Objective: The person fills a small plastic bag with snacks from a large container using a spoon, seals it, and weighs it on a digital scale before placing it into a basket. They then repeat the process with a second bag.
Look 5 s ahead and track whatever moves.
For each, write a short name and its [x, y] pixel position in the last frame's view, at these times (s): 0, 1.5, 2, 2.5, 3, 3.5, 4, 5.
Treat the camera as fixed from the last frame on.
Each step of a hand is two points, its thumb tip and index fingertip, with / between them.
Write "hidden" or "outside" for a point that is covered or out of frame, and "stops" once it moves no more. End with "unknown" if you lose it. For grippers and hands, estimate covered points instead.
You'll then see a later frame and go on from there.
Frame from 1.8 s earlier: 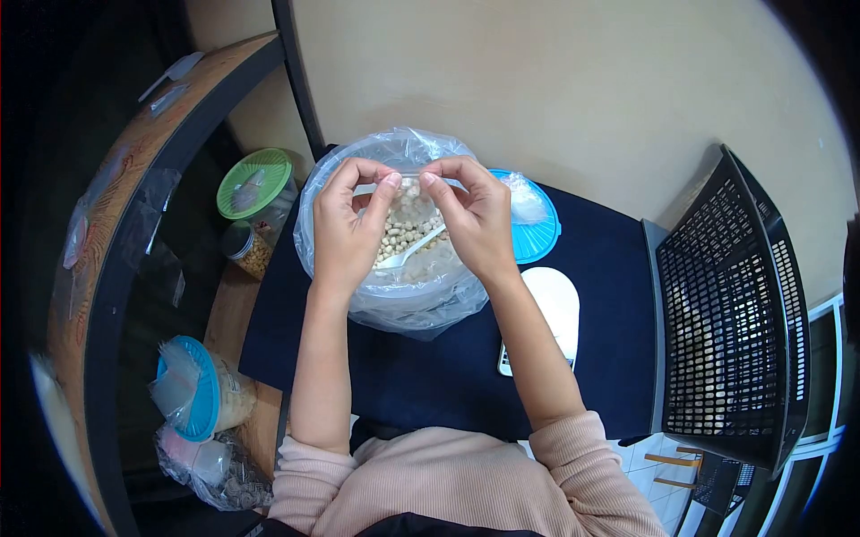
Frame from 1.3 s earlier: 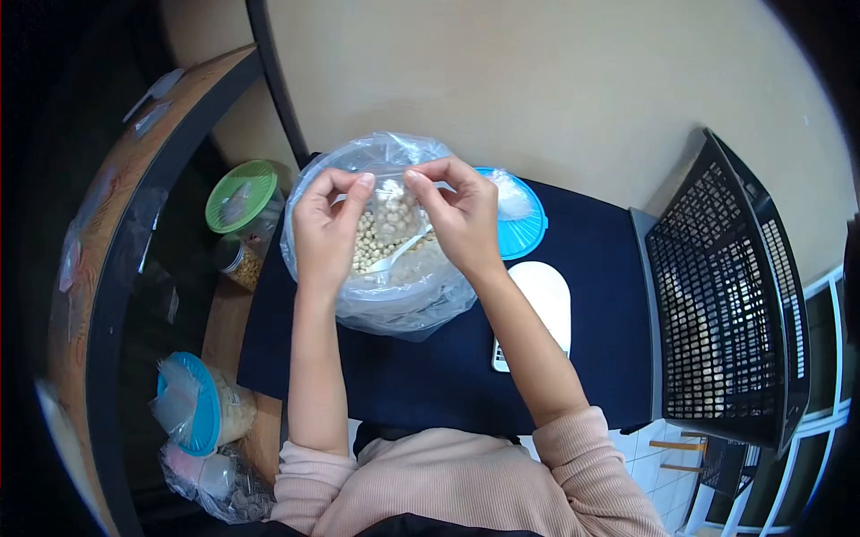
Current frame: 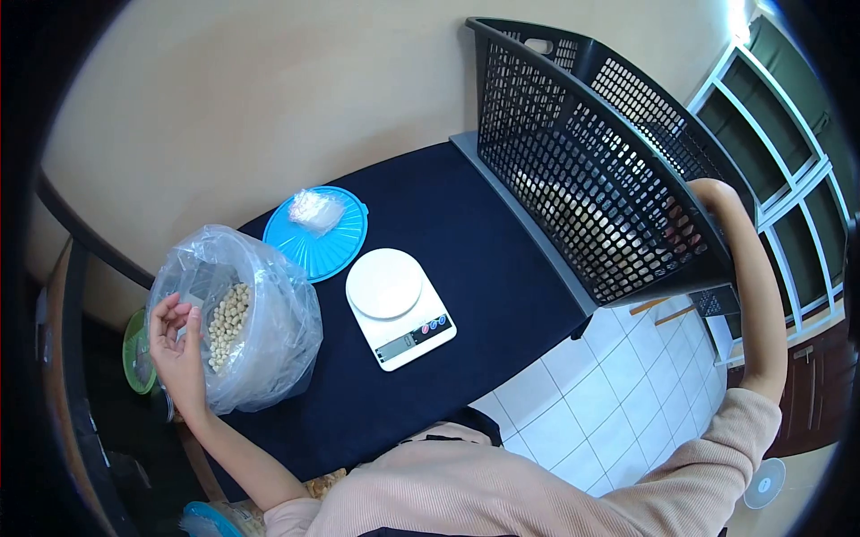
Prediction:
small clear zip bag: hidden hidden [328, 213] [239, 215] [169, 283] [184, 315] [188, 318] [175, 314]
left hand: [192, 311]/[177, 295] [183, 315]/[171, 300] [185, 314]/[171, 300] [175, 307]/[173, 292] [184, 309]/[171, 300] [188, 312]/[172, 316] [193, 311]/[175, 316] [182, 319]/[173, 321]
right hand: [672, 213]/[670, 219] [327, 210]/[325, 192] [331, 203]/[330, 198] [233, 196]/[222, 185] [165, 261]/[147, 255] [174, 315]/[180, 311] [177, 305]/[180, 303] [181, 305]/[190, 303]

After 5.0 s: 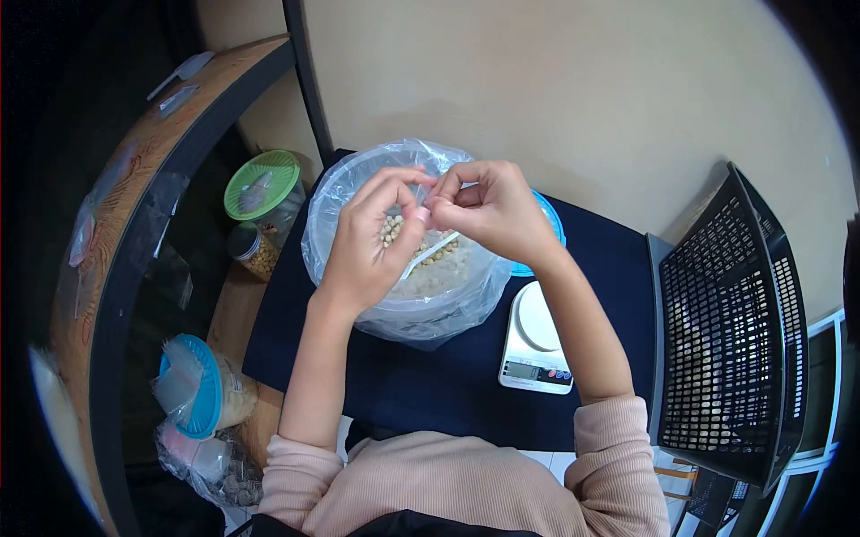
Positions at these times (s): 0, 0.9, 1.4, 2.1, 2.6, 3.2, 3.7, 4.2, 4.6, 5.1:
small clear zip bag: [421, 208] [394, 208] [392, 204] [376, 190] [374, 191] [371, 188] [358, 181] [387, 201] stops
white plastic spoon: [422, 256] [422, 256] [422, 256] [402, 255] [401, 262] [401, 270] [413, 229] [468, 172] [441, 177] [424, 171]
left hand: [431, 221]/[413, 212] [417, 226]/[401, 189] [408, 219]/[394, 181] [396, 200]/[379, 161] [390, 201]/[375, 160] [389, 198]/[370, 155] [382, 188]/[354, 151] [413, 220]/[397, 173] stops
right hand: [435, 207]/[440, 211] [415, 206]/[413, 197] [411, 193]/[417, 183] [432, 240]/[421, 233] [426, 213]/[430, 212] [427, 258]/[415, 260] [456, 201]/[453, 212] [523, 147]/[523, 159] [495, 142]/[497, 153] [491, 142]/[477, 143]

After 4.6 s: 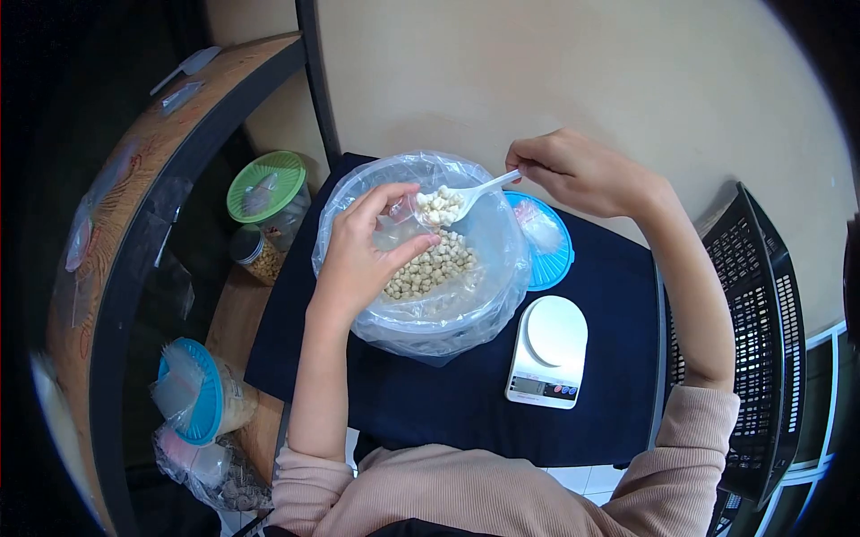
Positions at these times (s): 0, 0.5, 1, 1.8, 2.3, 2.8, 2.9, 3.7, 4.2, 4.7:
small clear zip bag: [406, 216] [407, 220] [406, 218] [393, 208] [384, 206] [386, 207] [392, 214] [399, 226] [396, 225] [373, 210]
white plastic spoon: [465, 197] [449, 192] [457, 173] [432, 246] [409, 281] [459, 231] [470, 221] [441, 183] [459, 219] [434, 268]
left hand: [433, 241]/[417, 189] [437, 239]/[413, 184] [438, 235]/[410, 184] [415, 220]/[396, 178] [409, 215]/[384, 170] [411, 214]/[386, 179] [413, 222]/[394, 183] [428, 235]/[405, 198] [402, 215]/[396, 172] [332, 157]/[409, 145]
right hand: [521, 163]/[521, 173] [519, 164]/[504, 163] [526, 139]/[514, 141] [456, 222]/[456, 222] [438, 255]/[433, 258] [504, 207]/[498, 207] [521, 198]/[512, 201] [513, 159]/[499, 154] [510, 205]/[504, 203] [459, 251]/[459, 252]

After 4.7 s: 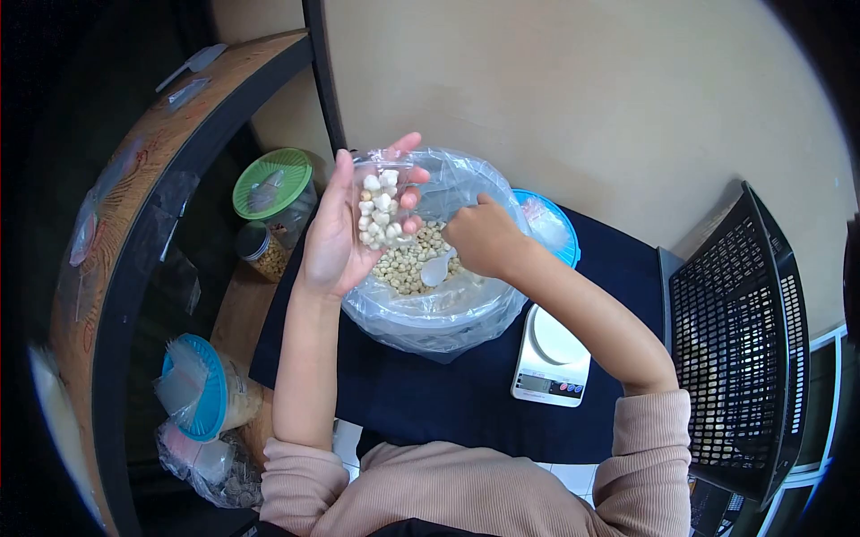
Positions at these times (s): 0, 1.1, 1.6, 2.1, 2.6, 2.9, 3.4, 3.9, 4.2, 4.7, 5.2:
small clear zip bag: [382, 204] [388, 217] [392, 198] [374, 199] [407, 217] [414, 222] [418, 223] [416, 222] [381, 207] [370, 206] [403, 222]
white plastic spoon: [441, 264] [455, 207] [454, 219] [454, 231] [491, 179] [479, 191] [483, 193] [478, 193] [473, 189] [434, 281] [440, 274]
left hand: [341, 151]/[418, 140] [378, 185]/[412, 176] [408, 202]/[397, 170] [393, 195]/[381, 161] [447, 230]/[418, 183] [449, 232]/[423, 187] [452, 235]/[423, 189] [450, 234]/[419, 190] [404, 199]/[380, 167] [395, 199]/[371, 161] [440, 229]/[420, 179]
right hand: [466, 247]/[466, 248] [511, 196]/[498, 201] [441, 266]/[439, 263] [510, 215]/[500, 215] [563, 176]/[554, 172] [547, 181]/[536, 179] [548, 184]/[538, 181] [542, 184]/[531, 181] [534, 181]/[523, 181] [463, 262]/[460, 265] [428, 220]/[431, 213]

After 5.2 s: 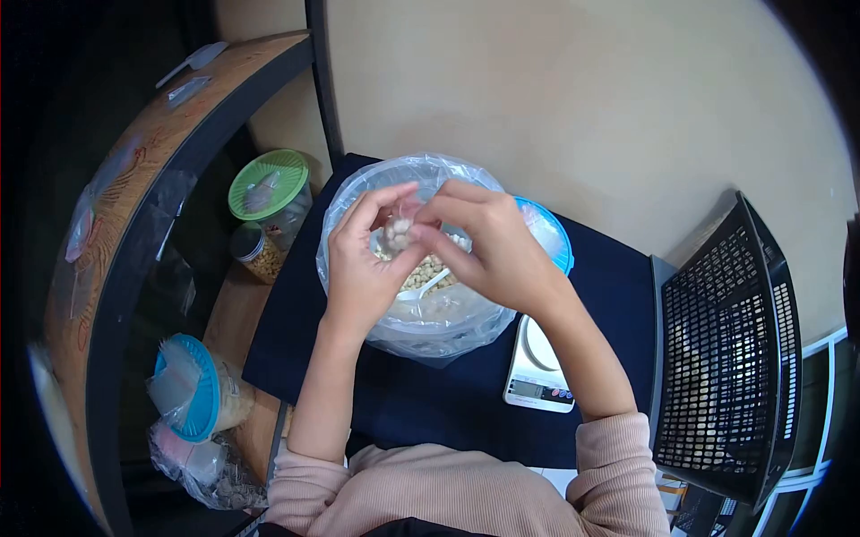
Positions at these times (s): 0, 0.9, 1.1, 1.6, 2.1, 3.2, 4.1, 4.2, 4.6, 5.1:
small clear zip bag: [400, 228] [570, 334] [565, 334] [560, 334] [560, 334] [398, 252] [367, 237] [358, 237] [343, 239] [347, 229]
white plastic spoon: [425, 289] [425, 289] [425, 289] [425, 289] [425, 289] hidden [420, 292] [408, 280] [394, 252] [421, 228]
left hand: [437, 235]/[418, 186] [451, 261]/[445, 214] [450, 257]/[445, 211] [446, 258]/[440, 212] [448, 257]/[442, 211] [443, 249]/[415, 175] [371, 226]/[350, 181] [357, 226]/[339, 179] [330, 231]/[302, 179] [371, 225]/[329, 179]
right hand: [426, 227]/[429, 219] [592, 331]/[589, 331] [588, 335]/[589, 334] [603, 343]/[605, 338] [586, 337]/[589, 335] [416, 233]/[422, 223] [450, 270]/[443, 267] [447, 261]/[442, 259] [435, 251]/[434, 247] [473, 257]/[465, 250]

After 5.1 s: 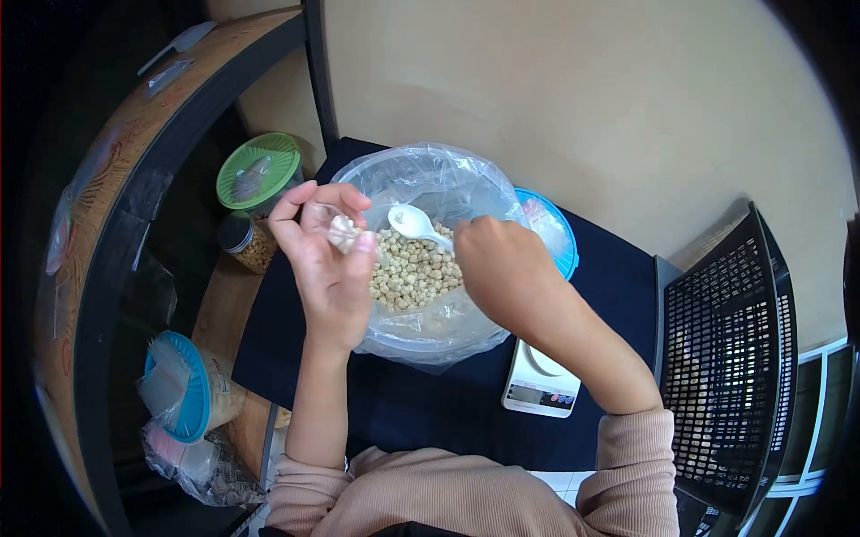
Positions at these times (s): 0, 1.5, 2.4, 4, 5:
small clear zip bag: [339, 231] [403, 240] [564, 230] [565, 336] [465, 245]
white plastic spoon: [422, 230] [449, 271] [448, 292] [448, 292] hidden
left hand: [366, 236]/[316, 180] [442, 251]/[401, 180] [446, 267]/[445, 199] unknown
right hand: [479, 264]/[471, 257] [478, 275]/[487, 268] [619, 230]/[618, 227] [597, 351]/[598, 350] [491, 226]/[495, 207]

